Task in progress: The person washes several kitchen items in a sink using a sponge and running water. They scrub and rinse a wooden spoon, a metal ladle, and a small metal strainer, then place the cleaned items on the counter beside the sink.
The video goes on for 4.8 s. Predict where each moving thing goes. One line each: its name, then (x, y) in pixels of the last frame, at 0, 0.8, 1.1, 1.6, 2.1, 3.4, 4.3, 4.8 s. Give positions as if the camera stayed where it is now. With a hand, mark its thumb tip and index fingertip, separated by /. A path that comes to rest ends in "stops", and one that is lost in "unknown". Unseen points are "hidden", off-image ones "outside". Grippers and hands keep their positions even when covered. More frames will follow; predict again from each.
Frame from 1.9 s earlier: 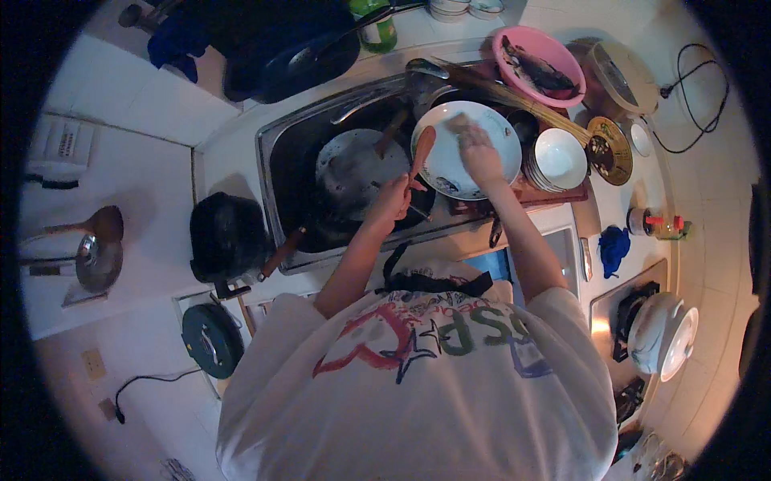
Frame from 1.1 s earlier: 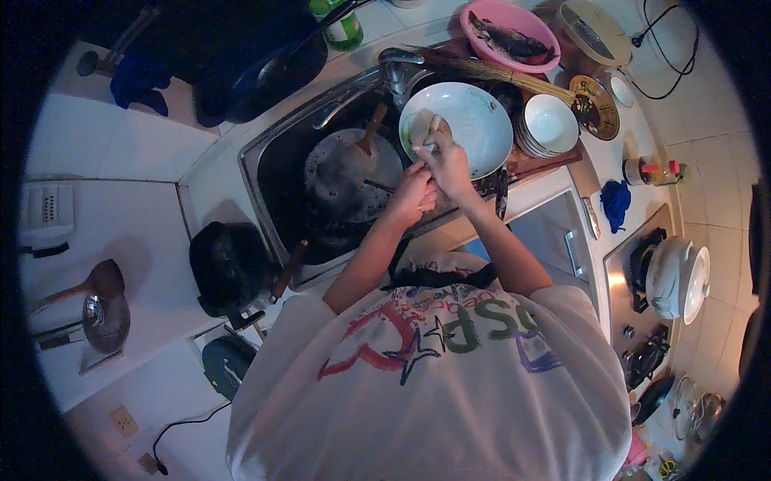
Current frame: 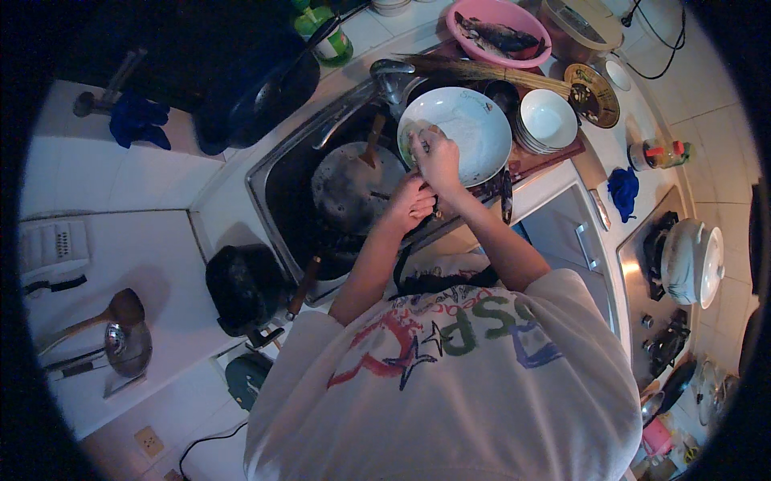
wooden rice spoon: (426, 162) (433, 168) (424, 157) (407, 164) (405, 164) (442, 163) (422, 160) (431, 155)
dish sponge: (420, 136) (442, 116) (429, 136) (460, 109) (459, 144) (449, 106) (452, 124) (446, 154)
left hand: (427, 169)/(430, 175) (420, 177)/(425, 174) (416, 163)/(416, 172) (397, 169)/(396, 183) (397, 172)/(396, 182) (436, 171)/(442, 168) (418, 174)/(410, 154) (429, 160)/(433, 156)
right hand: (414, 135)/(418, 139) (442, 104)/(443, 116) (420, 127)/(424, 130) (462, 125)/(456, 105) (469, 151)/(456, 148) (444, 97)/(442, 105) (450, 134)/(453, 121) (448, 157)/(438, 134)

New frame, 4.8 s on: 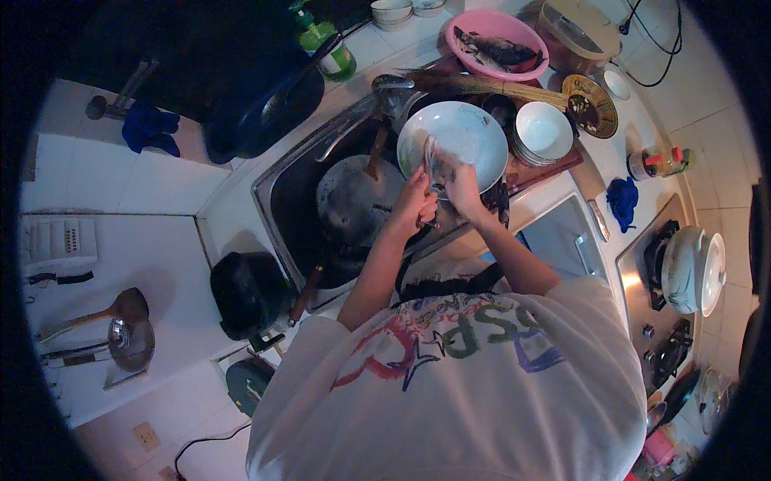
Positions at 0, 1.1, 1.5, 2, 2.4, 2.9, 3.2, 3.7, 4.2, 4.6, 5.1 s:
wooden rice spoon: (430, 168) (439, 160) (444, 163) (441, 153) (454, 146) (481, 158) (476, 156) (458, 151) stops
dish sponge: (445, 167) (452, 129) (460, 137) (442, 164) (463, 164) (500, 160) (507, 157) (474, 135) (441, 133) (396, 176) (329, 215)
wooden spatula: (376, 153) (376, 153) (376, 153) (376, 153) (376, 153) (379, 149) (399, 165) (362, 212) (379, 203) (396, 209) (342, 251)
left hand: (427, 173)/(432, 169) (423, 167)/(429, 173) (431, 176)/(438, 194) (411, 144)/(411, 142) (424, 113)/(426, 118) (374, 133)/(376, 135) (389, 158)/(395, 163) (371, 219)/(363, 203) (384, 202)/(385, 196) (405, 193)/(406, 183) (349, 252)/(340, 237)
right hand: (446, 170)/(437, 147) (466, 127)/(451, 117) (461, 119)/(452, 121) (439, 137)/(434, 146) (446, 160)/(444, 164) (492, 158)/(504, 164) (502, 157)/(508, 153) (475, 132)/(477, 121) (450, 148)/(446, 129) (402, 180)/(393, 164) (333, 208)/(319, 200)

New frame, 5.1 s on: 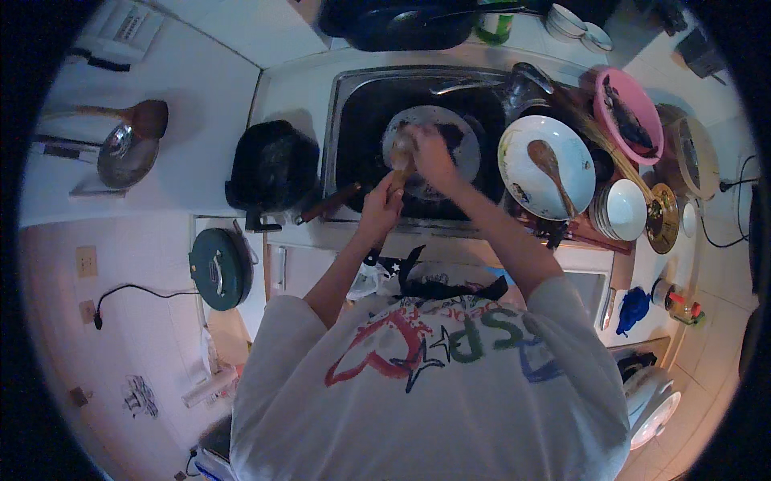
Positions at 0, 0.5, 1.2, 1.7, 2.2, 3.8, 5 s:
dish sponge: (405, 144) (469, 107) outside outside (567, 123) (402, 166) (420, 140)
wooden spatula: (395, 184) (415, 165) (443, 136) (443, 136) (427, 157) (400, 192) (396, 189)
left hand: (401, 189)/(400, 170) (399, 190)/(404, 171) outside outside (429, 171)/(421, 166) (396, 192)/(404, 198) (386, 199)/(389, 195)
right hand: (413, 141)/(406, 125) (466, 103)/(472, 99) outside outside (581, 132)/(576, 123) (404, 170)/(397, 164) (405, 148)/(411, 139)

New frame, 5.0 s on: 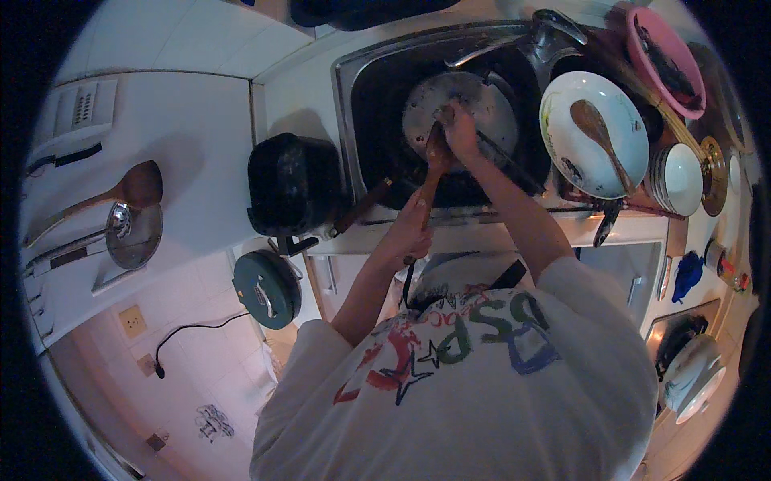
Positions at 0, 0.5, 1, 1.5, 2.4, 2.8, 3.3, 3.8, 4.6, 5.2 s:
dish sponge: (446, 115) (433, 125) (437, 133) (465, 115) (438, 141) (436, 136) (441, 136) (441, 127) (444, 123) (458, 160)
wooden spatula: (431, 180) (418, 176) (419, 174) (426, 166) (416, 167) (425, 169) (430, 176) (425, 173) (441, 148) (437, 136)
left hand: (423, 197)/(424, 188) (413, 188)/(417, 176) (413, 187)/(417, 172) (413, 185)/(422, 170) (407, 174)/(413, 186) (419, 169)/(429, 188) (422, 182)/(436, 184) (413, 172)/(430, 179) (407, 154)/(387, 132) (372, 66)/(374, 54)
right hand: (431, 128)/(435, 117) (425, 129)/(432, 118) (440, 124)/(443, 110) (454, 123)/(462, 109) (431, 142)/(434, 128) (436, 139)/(434, 124) (438, 136)/(432, 122) (435, 135)/(438, 121) (432, 105)/(428, 120) (426, 138)/(428, 135)

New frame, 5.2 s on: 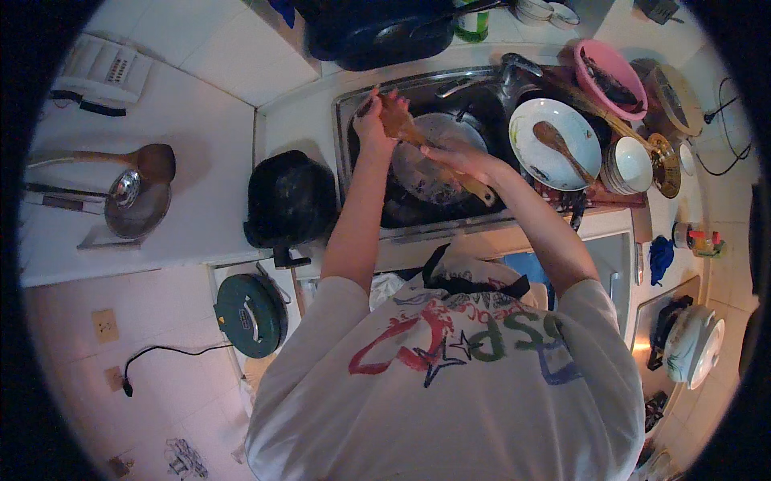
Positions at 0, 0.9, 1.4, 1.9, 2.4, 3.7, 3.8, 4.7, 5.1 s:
dish sponge: (448, 168) (456, 155) (451, 153) (435, 149) (472, 154) (458, 111) (458, 106) (460, 101) (463, 90)
wooden spatula: (431, 148) (408, 112) (422, 117) (418, 129) (395, 107) (439, 125) (440, 121) (446, 136) (440, 142)
left hand: (375, 98)/(377, 88) (331, 59)/(339, 45) (362, 71)/(366, 61) (359, 76)/(363, 61) (314, 72)/(317, 58) (412, 86)/(423, 65) (408, 96)/(425, 62) (414, 96)/(459, 73) (451, 110)/(451, 87)
right hand: (424, 147)/(421, 152) (441, 130)/(438, 154) (440, 154)/(455, 151) (413, 132)/(420, 145) (472, 118)/(473, 139) (475, 103)/(465, 91) (456, 112)/(459, 96) (438, 90)/(451, 80) (441, 91)/(447, 86)

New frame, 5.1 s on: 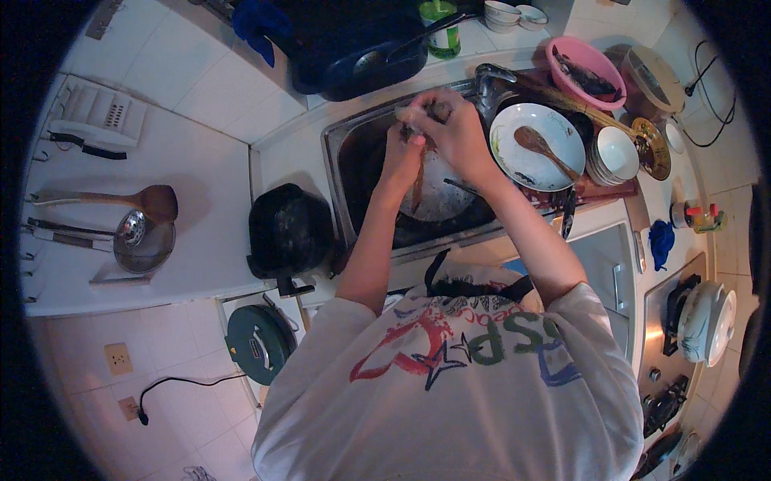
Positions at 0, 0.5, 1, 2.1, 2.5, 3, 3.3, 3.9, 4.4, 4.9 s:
dish sponge: (434, 109) (445, 109) (428, 123) (433, 119) (432, 119) (429, 128) (428, 129) (434, 123) (436, 117) (449, 105)
left hand: (423, 130)/(425, 108) (417, 126)/(429, 106) (385, 127)/(422, 88) (396, 129)/(424, 107) (381, 128)/(416, 115) (370, 133)/(423, 92) (372, 136)/(429, 97) (375, 121)/(418, 101) (373, 124)/(428, 98) (375, 130)/(419, 92)
right hand: (413, 113)/(418, 108) (425, 105)/(431, 100) (408, 130)/(416, 115) (417, 124)/(423, 113) (414, 124)/(419, 113) (408, 124)/(417, 115) (404, 128)/(410, 116) (412, 119)/(418, 109) (413, 113)/(420, 103) (429, 99)/(438, 90)

